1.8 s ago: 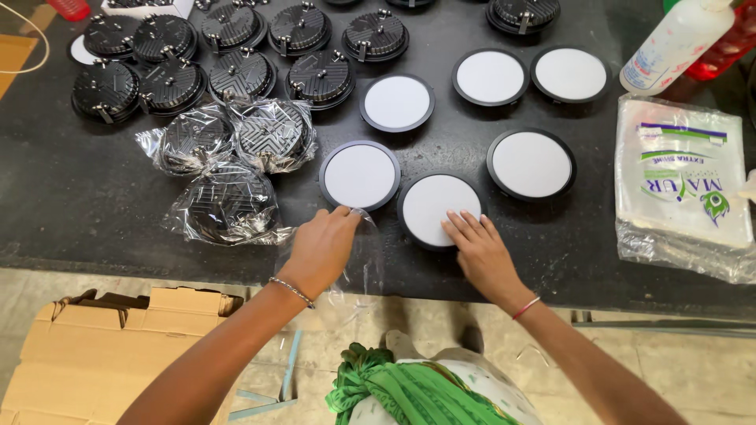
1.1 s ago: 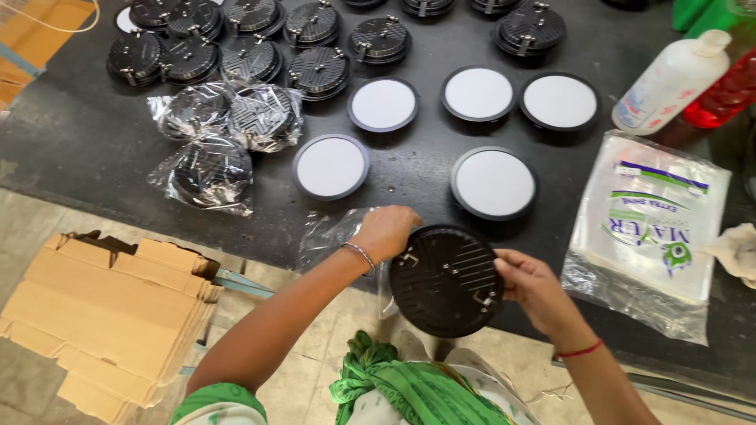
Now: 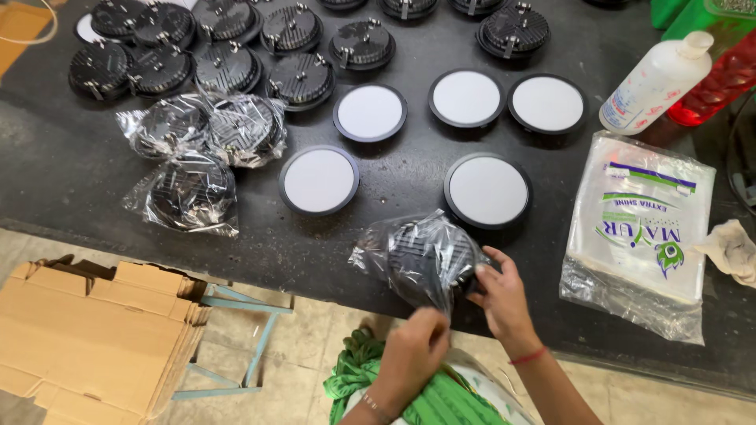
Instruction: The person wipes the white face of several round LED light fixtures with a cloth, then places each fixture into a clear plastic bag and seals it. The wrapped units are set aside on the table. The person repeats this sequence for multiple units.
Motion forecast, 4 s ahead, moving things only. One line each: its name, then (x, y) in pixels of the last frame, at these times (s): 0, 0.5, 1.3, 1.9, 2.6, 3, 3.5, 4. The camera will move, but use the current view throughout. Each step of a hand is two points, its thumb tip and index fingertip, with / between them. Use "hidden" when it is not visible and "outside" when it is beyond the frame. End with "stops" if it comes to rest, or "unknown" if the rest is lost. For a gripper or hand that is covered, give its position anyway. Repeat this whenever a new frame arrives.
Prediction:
round black LED fixture with white face: (432, 262) (413, 257) (407, 251) (417, 290) (415, 284) (416, 281) (415, 284) (441, 286)
clear plastic bag: (413, 257) (395, 251) (409, 253) (421, 274) (422, 271) (423, 272) (419, 275) (444, 276)
left hand: (445, 331)/(441, 323) (463, 250)/(464, 239) (407, 312)/(422, 274) (387, 226)/(392, 235) (408, 229)/(411, 215) (411, 234)/(415, 227) (405, 251)/(399, 224) (438, 271)/(431, 230)
right hand: (480, 270)/(485, 252) (466, 277)/(465, 261) (447, 271)/(449, 258) (452, 256)/(438, 250) (438, 250)/(421, 245) (441, 253)/(431, 252) (429, 246)/(422, 248) (437, 244)/(436, 242)

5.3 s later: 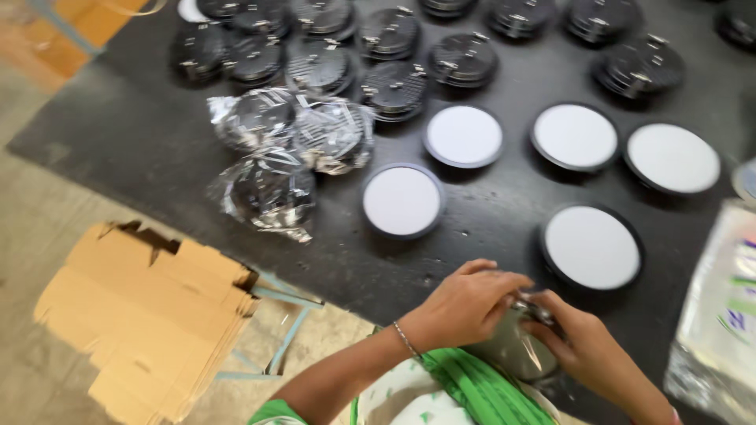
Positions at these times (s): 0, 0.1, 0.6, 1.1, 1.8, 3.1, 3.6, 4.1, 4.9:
round black LED fixture with white face: (515, 342) (512, 335) (355, 282) (336, 258) (358, 218) stops
clear plastic bag: (517, 335) (514, 327) (355, 280) (336, 258) (361, 212) (357, 217) stops
round black LED fixture with white face: (403, 201) (403, 201) (403, 201) (430, 213) (492, 265) stops
printed packet of plastic bags: (723, 313) (723, 313) (723, 313) (723, 313) (723, 313) outside outside outside outside
left hand: (507, 301)/(528, 282) (496, 287)/(501, 254) (319, 275)/(321, 250) (305, 248)/(297, 225) (389, 230)/(385, 213) (709, 373)/(727, 361) (731, 386)/outside (704, 384)/(710, 370) (616, 380)/(611, 365)
right hand: (524, 331)/(524, 307) (533, 318)/(533, 297) (393, 318)/(381, 281) (384, 230)/(391, 193) outside/(682, 412) (753, 366)/(745, 366) outside outside (653, 384)/(651, 376)

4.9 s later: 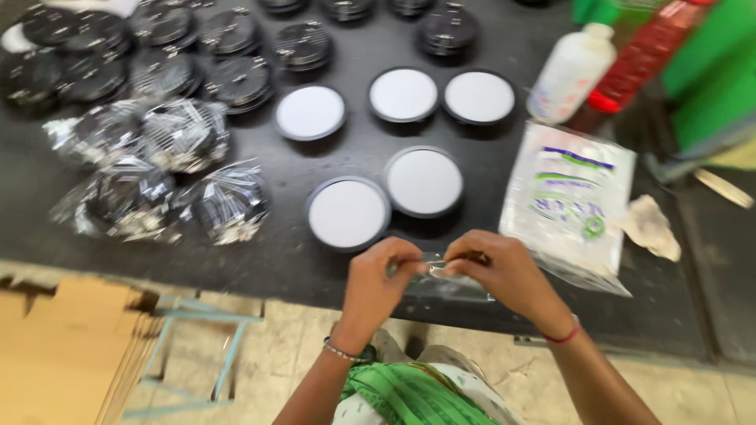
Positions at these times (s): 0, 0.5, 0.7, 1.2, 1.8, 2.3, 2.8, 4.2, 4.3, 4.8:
round black LED fixture with white face: (348, 214) (348, 214) (348, 214) (348, 214) (348, 214) (348, 214) (348, 214) (400, 256) (393, 263) (371, 263)
clear plastic bag: (439, 295) (379, 294) (372, 291) (339, 291) (294, 322) (318, 230) (249, 218) (300, 192) (312, 195) (309, 194)
left hand: (424, 266)/(420, 257) (340, 252)/(334, 259) (321, 249)/(321, 249) (297, 227)/(304, 237) (340, 229)/(332, 243) (266, 249)/(295, 243) (189, 214)/(183, 209) (340, 204)/(335, 196) (350, 209)/(346, 203) (339, 253)/(351, 232)
right hand: (452, 262)/(453, 257) (394, 248)/(397, 250) (396, 234)/(393, 239) (377, 239)/(377, 256) (322, 313)/(297, 302) (279, 243)/(288, 153) (294, 270)/(294, 187) (446, 246)/(433, 242) (438, 250)/(425, 245) (407, 250)/(400, 225)

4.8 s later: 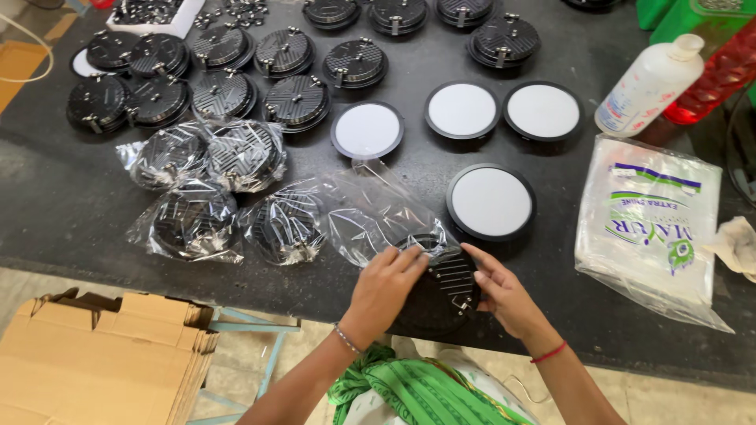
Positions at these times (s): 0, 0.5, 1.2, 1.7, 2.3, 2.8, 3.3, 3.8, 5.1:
round black LED fixture with white face: (435, 287) (418, 273) (393, 255) (378, 229) (378, 226) (399, 292) (402, 287) (403, 289) (410, 286)
clear plastic bag: (378, 218) (359, 242) (383, 231) (379, 238) (387, 226) (406, 276) (408, 276) (409, 279) (418, 281)
left hand: (410, 279)/(422, 257) (395, 270)/(399, 252) (381, 285)/(349, 262) (381, 309)/(372, 292) (396, 253)/(404, 248) (383, 232)/(387, 230) (391, 219)/(390, 217) (403, 243)/(394, 225) (404, 256)/(414, 247)
right hand: (475, 274)/(464, 247) (454, 261)/(448, 236) (436, 271)/(430, 269) (409, 247)/(406, 243) (438, 252)/(437, 251) (431, 250)/(416, 254) (419, 255)/(407, 249) (417, 251)/(415, 252) (423, 246)/(429, 251)

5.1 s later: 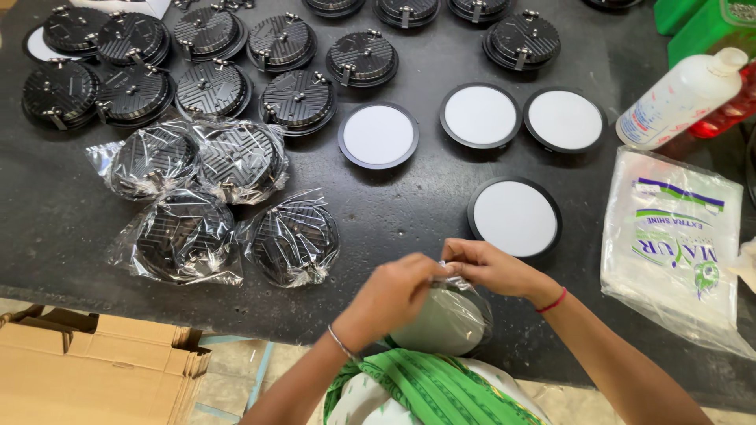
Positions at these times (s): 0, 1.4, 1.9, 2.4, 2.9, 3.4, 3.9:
round black LED fixture with white face: (293, 242) (313, 270) (290, 287) (307, 232) (294, 230) (291, 218) (291, 218)
clear plastic bag: (292, 240) (312, 268) (291, 283) (306, 231) (296, 229) (293, 218) (293, 218)
round black LED fixture with white face: (439, 319) (442, 254) (432, 238) (326, 238) hidden hidden hidden
clear plastic bag: (444, 309) (440, 255) (430, 238) (332, 237) hidden hidden hidden
printed packet of plastic bags: (673, 242) (673, 242) (673, 242) (673, 242) (673, 242) (698, 248) (681, 241)
left hand: (431, 284)/(442, 275) (355, 346)/(343, 287) (307, 311)/(286, 285) (338, 271)/(332, 240) (316, 277)/(314, 251) (372, 269)/(361, 236) (476, 328)/(476, 300)
right hand: (446, 269)/(451, 273) (484, 224)/(484, 222) (473, 217)/(474, 218) (360, 220)/(358, 216) (392, 264)/(385, 260) (650, 338)/(656, 309) (643, 289)/(646, 275)

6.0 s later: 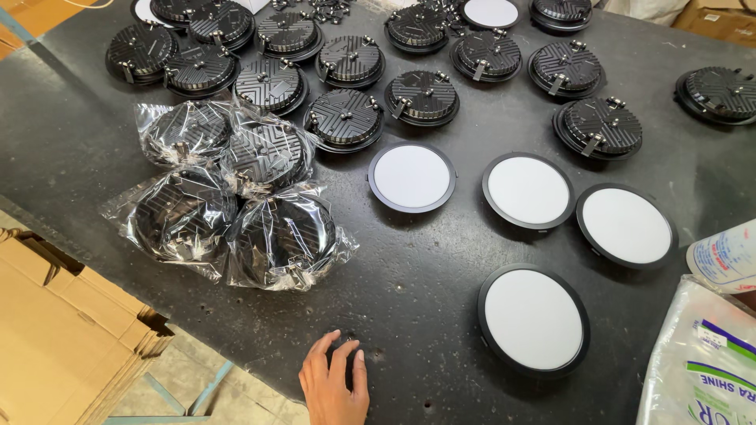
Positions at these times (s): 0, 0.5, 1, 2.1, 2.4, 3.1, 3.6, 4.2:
printed packet of plastic bags: (706, 360) (706, 360) (739, 413) outside stops

